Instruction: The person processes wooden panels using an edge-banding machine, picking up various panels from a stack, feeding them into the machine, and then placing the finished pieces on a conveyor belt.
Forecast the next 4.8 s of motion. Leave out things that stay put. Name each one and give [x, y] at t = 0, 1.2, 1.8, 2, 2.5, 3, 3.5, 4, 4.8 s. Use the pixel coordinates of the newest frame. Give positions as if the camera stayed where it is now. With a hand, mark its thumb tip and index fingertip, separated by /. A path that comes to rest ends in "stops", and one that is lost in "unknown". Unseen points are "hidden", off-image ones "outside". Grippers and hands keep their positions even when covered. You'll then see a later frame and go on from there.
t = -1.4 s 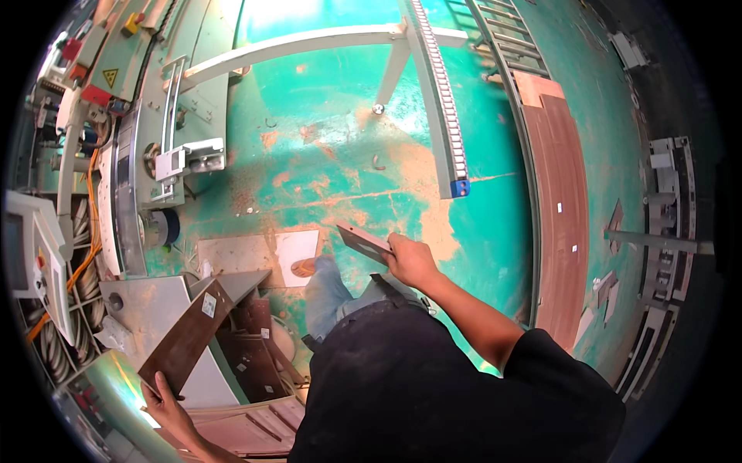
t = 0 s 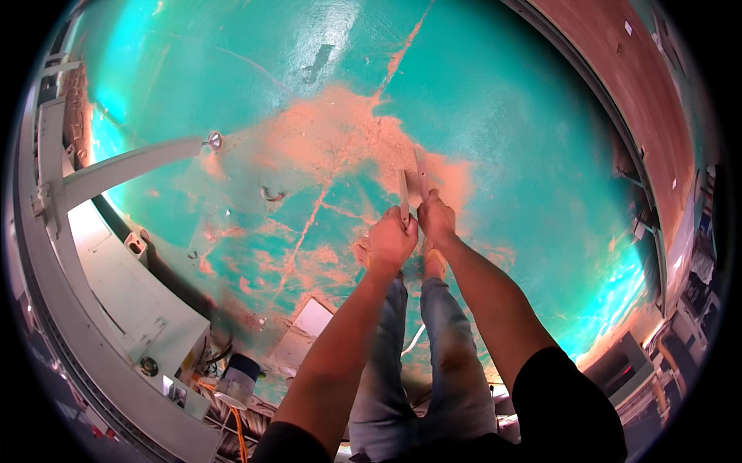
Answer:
square brown panel with label: [421, 174] hidden outside outside outside hidden outside outside [127, 453]
short narrow brown panel with label: [403, 194] outside outside stops
left hand: [411, 217]/[402, 218] outside outside outside/[167, 447] [174, 439]/[161, 410] [175, 457]/[158, 433] [183, 455]/[174, 433] [197, 440]/[198, 428] [162, 414]/[165, 400]
right hand: [423, 205]/[431, 200] outside outside/[152, 450] [138, 449]/[139, 433] [99, 421]/[101, 403] [114, 445]/[104, 419] [136, 439]/[134, 425] [182, 433]/[185, 425] [141, 403]/[148, 396]

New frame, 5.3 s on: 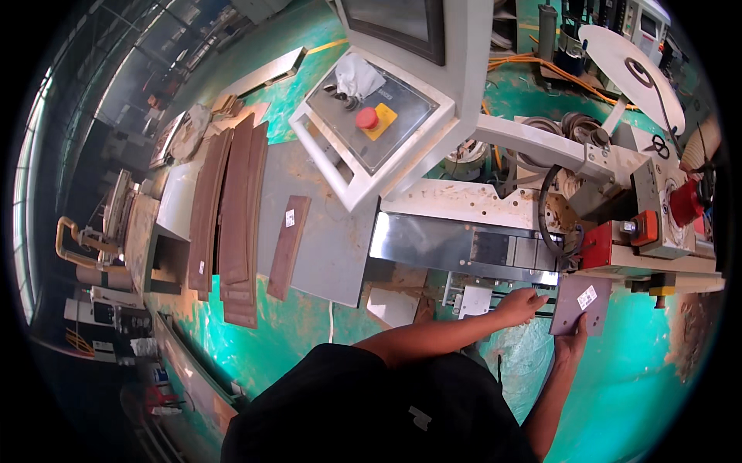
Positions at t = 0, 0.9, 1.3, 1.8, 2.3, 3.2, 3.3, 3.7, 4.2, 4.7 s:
square brown panel with label: [582, 303] [360, 400] [360, 400] [360, 400] [360, 400] [360, 400] [360, 400] hidden hidden hidden
short narrow brown panel with label: [289, 247] [293, 247] [309, 303] [317, 345] [337, 338] [455, 314] [463, 313] [495, 300] [558, 304] [597, 322]
left hand: [544, 295]/[533, 309] [320, 276]/[286, 255] [311, 317]/[290, 274] [334, 318]/[374, 289] [352, 309]/[390, 279] [467, 294]/[475, 297] [472, 290]/[478, 295] [483, 275]/[483, 284] [529, 284]/[523, 297] [579, 282]/[574, 300]
right hand: [587, 314]/[580, 304] [401, 289]/[407, 278] [345, 314]/[360, 300] [376, 341]/[384, 330] [395, 350]/[411, 343] [481, 320]/[481, 330] [483, 328]/[483, 337] [492, 320]/[493, 328] [540, 326]/[535, 334] [589, 320]/[583, 329]

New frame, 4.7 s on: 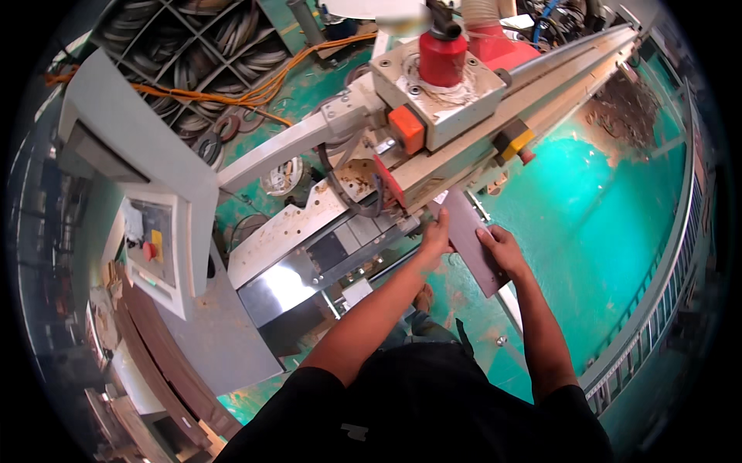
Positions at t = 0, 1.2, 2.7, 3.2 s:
short narrow brown panel with label: [470, 240] hidden [629, 251] [629, 251]
long medium-width brown panel: [162, 353] [162, 353] [331, 407] [356, 406]
left hand: [446, 209]/[458, 224] [208, 384]/[196, 389] [295, 358]/[319, 352] [325, 321]/[346, 318]
right hand: [481, 232]/[484, 241] [248, 372]/[254, 370] outside outside

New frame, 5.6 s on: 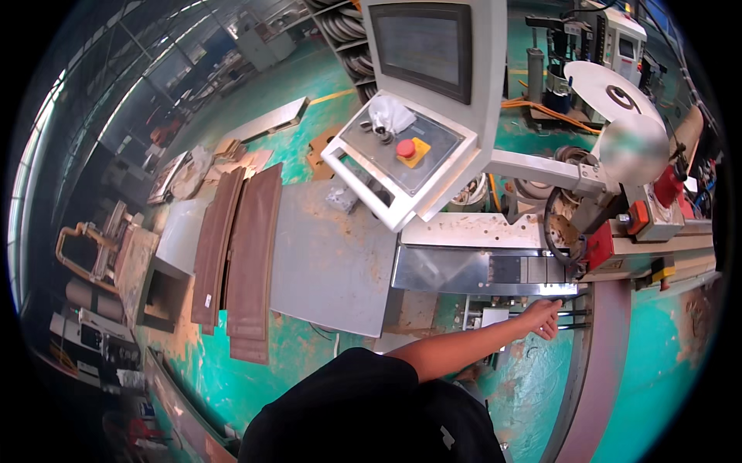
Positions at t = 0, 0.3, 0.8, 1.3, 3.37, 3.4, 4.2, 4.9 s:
long wide brown panel: [253, 252] [253, 252] [238, 270] [226, 288] [376, 417] [380, 419] [523, 376] hidden
left hand: [559, 301]/[553, 318] [383, 305]/[388, 313] [250, 322]/[233, 326] [271, 325]/[252, 325] [418, 355]/[425, 369] [420, 353]/[427, 367] [460, 307]/[458, 322] [533, 304]/[532, 314]
right hand: outside/[547, 461] [510, 384]/[506, 378] [384, 369]/[387, 367] [336, 338]/[341, 340] outside outside outside outside

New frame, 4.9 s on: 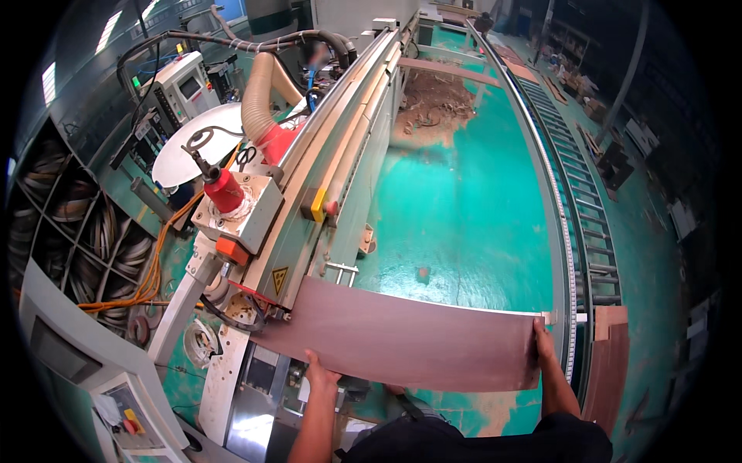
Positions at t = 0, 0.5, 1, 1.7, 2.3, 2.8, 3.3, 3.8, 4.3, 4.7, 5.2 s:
long wide brown panel: [400, 341] [407, 288] [462, 116] stops
long wide brown panel: outside outside outside outside outside outside [375, 432] [375, 403] [389, 359] [410, 314] [447, 136]
left hand: [308, 348]/[323, 345] [309, 360]/[330, 362] outside outside outside outside [285, 438]/[302, 427] [293, 418]/[310, 411] [309, 371]/[328, 372] [319, 333]/[332, 333] [307, 456]/[322, 454]
right hand: [537, 321]/[530, 328] [530, 290]/[529, 300] [460, 350]/[462, 351] outside [434, 448]/[435, 439] [555, 435]/[544, 431] [520, 442]/[514, 434] [522, 413]/[515, 407] [531, 365]/[523, 363] [535, 327]/[529, 328] [523, 319]/[521, 326]

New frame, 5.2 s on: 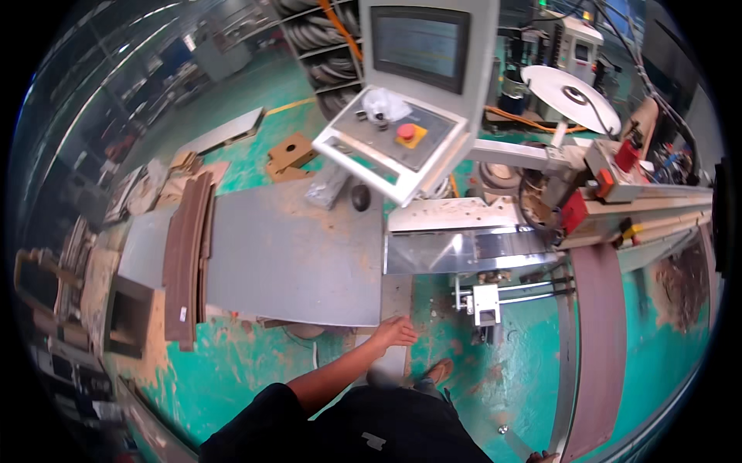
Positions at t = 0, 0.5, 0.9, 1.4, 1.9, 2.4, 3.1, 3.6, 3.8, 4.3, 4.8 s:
long narrow brown strip with labels: [185, 260] [185, 260] [199, 284] [250, 292] [365, 377] [460, 412] [485, 348] [510, 333] [525, 325] [576, 317] [602, 290]
left hand: [408, 315]/[411, 328] [209, 356]/[215, 359] [214, 358]/[223, 358] [285, 381]/[302, 381] [302, 306]/[326, 313] [446, 349]/[453, 359] [475, 284]/[477, 301] [489, 275]/[487, 294] [502, 274]/[499, 296] [545, 268]/[544, 291] [547, 284]/[541, 299]
right hand: [555, 449]/[547, 450] [477, 383]/[469, 390] [353, 371]/[356, 377] [285, 337]/[300, 343] [416, 456]/[427, 462] [475, 426]/[474, 430] [495, 380]/[491, 393] [524, 365]/[518, 378] [536, 362]/[530, 376] [575, 350]/[572, 367] [613, 322]/[614, 325]

